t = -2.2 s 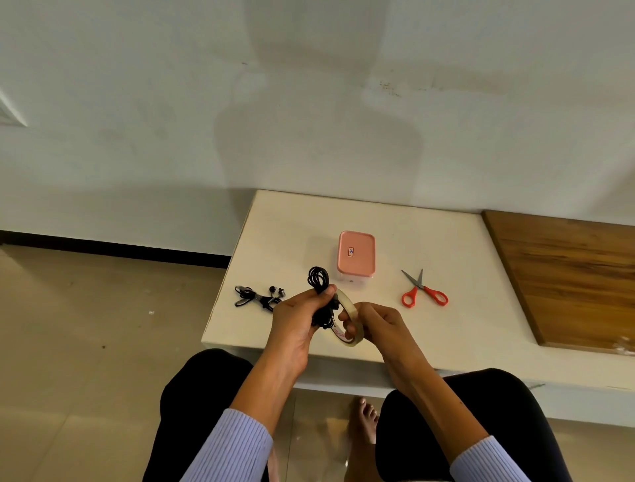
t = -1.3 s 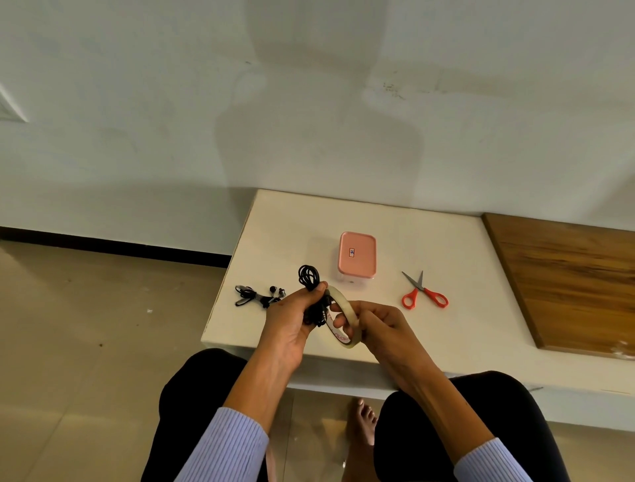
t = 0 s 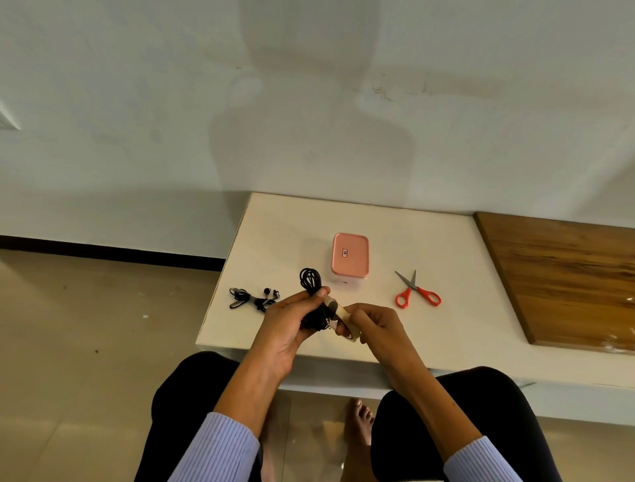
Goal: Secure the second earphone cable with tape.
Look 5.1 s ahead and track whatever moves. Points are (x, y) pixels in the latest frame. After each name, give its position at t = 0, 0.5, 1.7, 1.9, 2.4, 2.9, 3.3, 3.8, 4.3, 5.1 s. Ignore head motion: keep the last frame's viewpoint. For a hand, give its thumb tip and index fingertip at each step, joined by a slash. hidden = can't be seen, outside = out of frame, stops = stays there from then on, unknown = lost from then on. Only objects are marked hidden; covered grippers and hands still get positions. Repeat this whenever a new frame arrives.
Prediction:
coiled black earphone cable: (315, 300) (307, 297) (312, 295) (316, 303) (304, 305) (309, 308) (325, 313) (309, 304) stops
left hand: (326, 293)/(331, 291) (322, 290)/(325, 289) (320, 287)/(329, 285) (327, 296)/(335, 295) (316, 295)/(323, 292) (321, 297)/(327, 296) (336, 307)/(343, 304) (320, 295)/(327, 295) stops
right hand: (349, 312)/(334, 330) (349, 322)/(323, 314) (347, 301)/(340, 314) (338, 310)/(331, 321) (346, 319)/(337, 324) (340, 328)/(332, 321) (343, 319)/(339, 330) (347, 315)/(341, 327) (342, 324)/(331, 325) (348, 322)/(336, 317)

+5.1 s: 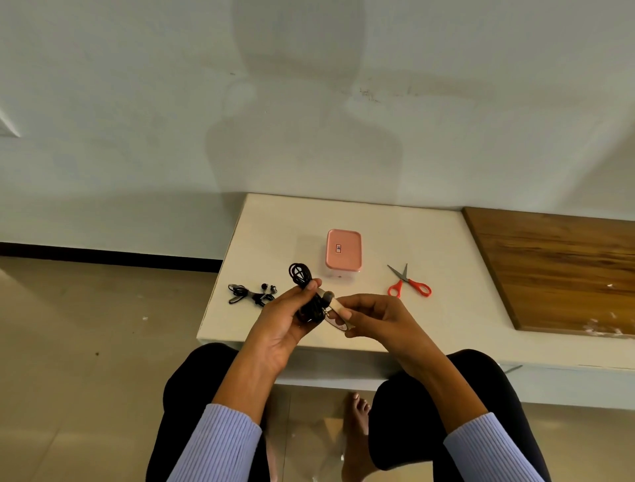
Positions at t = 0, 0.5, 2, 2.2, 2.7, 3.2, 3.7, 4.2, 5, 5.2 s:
coiled black earphone cable: (307, 294) (308, 295) (299, 296) (298, 293) (320, 298) (321, 297) (309, 292) (316, 297) (307, 295) (305, 296)
left hand: (317, 285)/(323, 283) (319, 287)/(325, 285) (309, 287)/(314, 284) (310, 283)/(315, 282) (328, 292)/(336, 290) (329, 291)/(339, 289) (317, 281)/(326, 283) (324, 291)/(332, 291) (316, 286)/(323, 287) (314, 287)/(322, 286)
right hand: (341, 309)/(330, 304) (347, 305)/(333, 322) (339, 316)/(322, 303) (341, 310)/(325, 303) (336, 298)/(338, 320) (345, 299)/(338, 318) (344, 309)/(331, 304) (340, 304)/(333, 314) (340, 312)/(327, 312) (345, 313)/(327, 315)

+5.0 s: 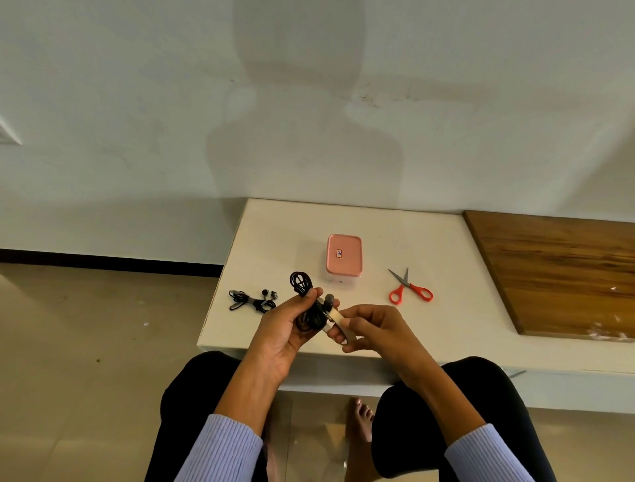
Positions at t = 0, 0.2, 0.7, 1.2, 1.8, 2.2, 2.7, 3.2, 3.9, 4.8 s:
coiled black earphone cable: (308, 302) (306, 302) (302, 301) (300, 300) (294, 300) (323, 312) (317, 305) (312, 304) (299, 301) (301, 301)
left hand: (317, 293)/(324, 293) (314, 293)/(323, 293) (312, 290)/(319, 289) (307, 289)/(318, 289) (304, 289)/(315, 289) (332, 307)/(339, 305) (323, 296)/(332, 296) (319, 294)/(328, 296) (307, 290)/(317, 289) (311, 290)/(319, 290)
right hand: (341, 319)/(328, 319) (346, 319)/(328, 322) (348, 316)/(328, 323) (342, 314)/(327, 322) (338, 329)/(324, 311) (348, 312)/(336, 330) (348, 311)/(334, 322) (348, 318)/(331, 317) (339, 324)/(327, 313) (337, 314)/(328, 320)

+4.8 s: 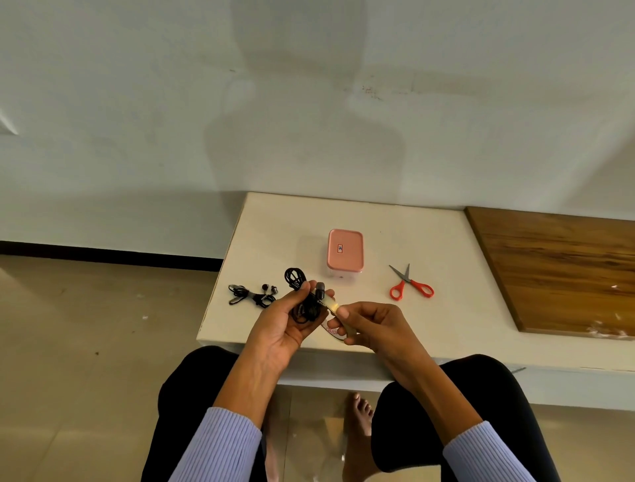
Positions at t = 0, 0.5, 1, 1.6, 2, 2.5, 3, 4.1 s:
coiled black earphone cable: (303, 296) (307, 296) (308, 295) (304, 293) (306, 294) (300, 292) (299, 294) (325, 307)
left hand: (312, 285)/(321, 285) (317, 286)/(323, 286) (319, 286)/(325, 286) (314, 282)/(321, 283) (316, 284)/(321, 283) (309, 282)/(317, 282) (308, 284)/(317, 283) (334, 300)/(341, 296)
right hand: (339, 310)/(329, 315) (346, 312)/(333, 317) (349, 314)/(333, 320) (345, 312)/(329, 315) (346, 310)/(330, 312) (347, 316)/(327, 310) (339, 315)/(326, 305) (352, 314)/(335, 303)

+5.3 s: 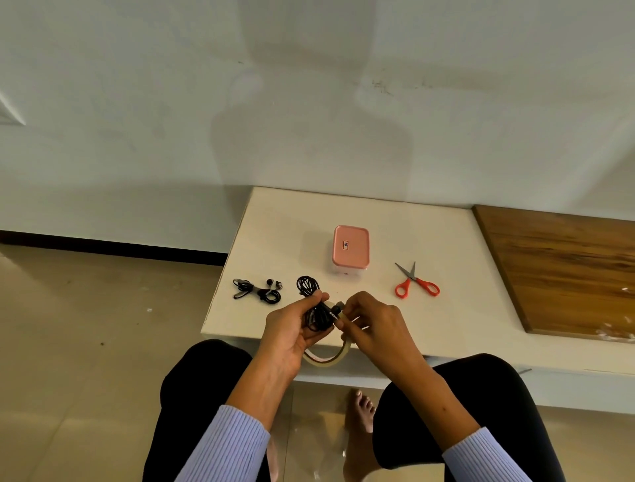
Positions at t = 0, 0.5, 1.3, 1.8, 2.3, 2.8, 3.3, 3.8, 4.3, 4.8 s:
coiled black earphone cable: (315, 305) (315, 300) (311, 300) (306, 294) (312, 297) (298, 291) (315, 276) (343, 267) (326, 257) (324, 244)
roll of clear tape: (326, 341) (327, 336) (325, 338) (327, 328) (324, 330) (325, 317) (355, 304) (357, 304) (344, 300) (349, 308)
left hand: (321, 295)/(329, 299) (321, 290)/(331, 293) (317, 293)/(324, 294) (316, 289)/(321, 289) (320, 291)/(320, 292) (308, 288)/(313, 289) (335, 271)/(336, 275) (354, 263)/(367, 263) (338, 250)/(349, 256) (335, 236)/(347, 242)
right hand: (337, 318)/(342, 314) (337, 314)/(345, 306) (339, 311)/(341, 310) (337, 312)/(339, 297) (338, 310)/(340, 309) (351, 308)/(349, 311) (363, 268)/(363, 267) (363, 246)/(351, 244) (342, 280)/(338, 263) (354, 291)/(347, 283)

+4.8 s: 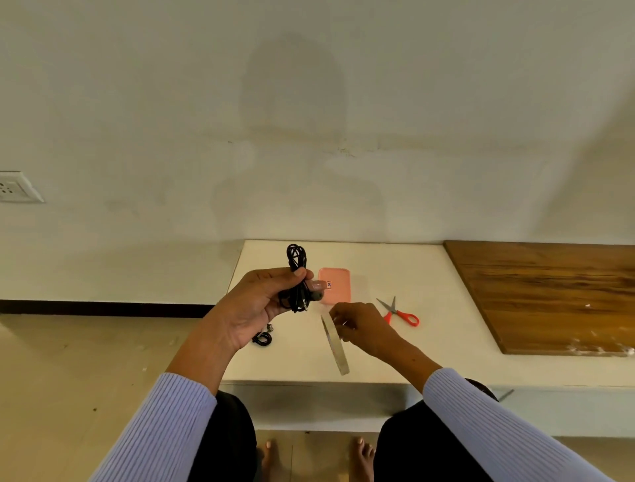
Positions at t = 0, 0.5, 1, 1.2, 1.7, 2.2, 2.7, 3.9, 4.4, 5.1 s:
coiled black earphone cable: (297, 280) (334, 273) (334, 266) (328, 270) (334, 268) (330, 270) (330, 271) (302, 301) (302, 333) (304, 331)
roll of clear tape: (334, 343) (352, 333) (329, 333) (338, 330) (336, 331) (340, 326) (334, 318) (361, 329) stops
red-handled scissors: (395, 312) (395, 312) (380, 319) (378, 324) (376, 333) (367, 321) (344, 329) (389, 324) (383, 313) (380, 312)
left hand: (305, 273)/(316, 277) (344, 268)/(353, 276) (342, 260)/(349, 266) (336, 264)/(342, 269) (341, 262)/(348, 267) (339, 264)/(346, 267) (338, 266)/(344, 269) (306, 293)/(313, 292) (306, 324)/(314, 324) (309, 324)/(320, 323)
right hand: (334, 324)/(329, 317) (354, 326)/(355, 321) (374, 338)/(371, 331) (374, 329)/(379, 316) (388, 343)/(385, 335) (359, 336)/(355, 332) (342, 319)/(320, 339) (381, 322)/(386, 333) (391, 321)/(394, 325) (333, 335)/(332, 331)

